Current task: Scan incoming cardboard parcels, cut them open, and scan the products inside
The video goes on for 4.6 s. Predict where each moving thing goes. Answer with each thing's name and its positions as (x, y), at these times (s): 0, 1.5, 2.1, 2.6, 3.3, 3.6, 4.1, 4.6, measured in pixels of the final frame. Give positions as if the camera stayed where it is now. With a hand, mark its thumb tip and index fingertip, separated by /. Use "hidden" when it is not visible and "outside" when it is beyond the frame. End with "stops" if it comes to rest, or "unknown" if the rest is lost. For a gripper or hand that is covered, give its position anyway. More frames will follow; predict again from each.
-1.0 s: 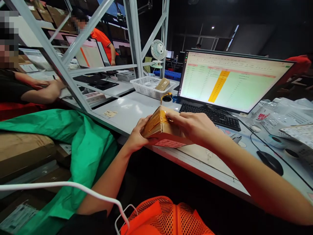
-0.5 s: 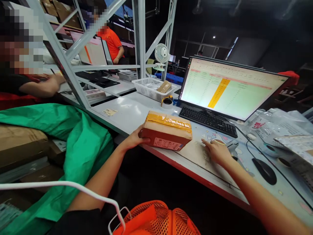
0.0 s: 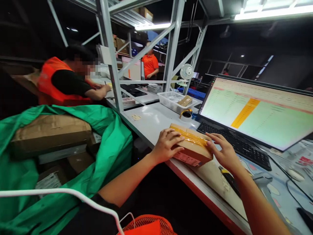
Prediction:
cardboard parcel with yellow tape: (191, 146) (190, 145) (191, 145) (194, 144) (188, 145) (189, 143) (189, 138) (187, 142)
left hand: (184, 148)/(184, 139) (185, 144)/(187, 133) (182, 143)/(182, 144) unknown
right hand: (207, 142)/(204, 136) (193, 119)/(196, 127) (191, 118)/(195, 128) (195, 120)/(196, 127) (190, 118)/(193, 125) (196, 124)/(200, 127) (198, 134)/(200, 135) (197, 130)/(200, 129)

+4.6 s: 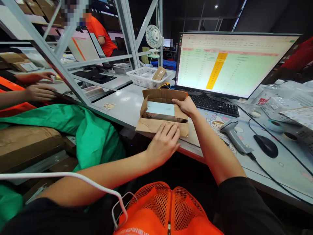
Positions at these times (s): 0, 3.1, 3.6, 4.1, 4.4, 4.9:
pink and pale blue beauty product box: (161, 110) hidden (178, 117) (175, 114) (166, 105) (155, 105)
gray handheld barcode scanner: (235, 136) (235, 136) (233, 128) (232, 128) (231, 128) (226, 135)
right hand: (172, 100)/(176, 99) (312, 159)/(312, 153) (227, 132)/(234, 128) unknown

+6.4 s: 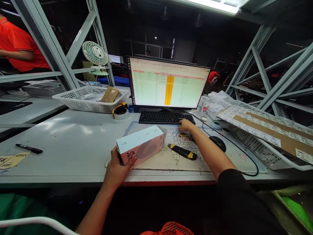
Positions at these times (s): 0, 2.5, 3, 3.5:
right hand: (180, 124)/(181, 120) outside (147, 153)/(148, 143) (153, 151)/(153, 145)

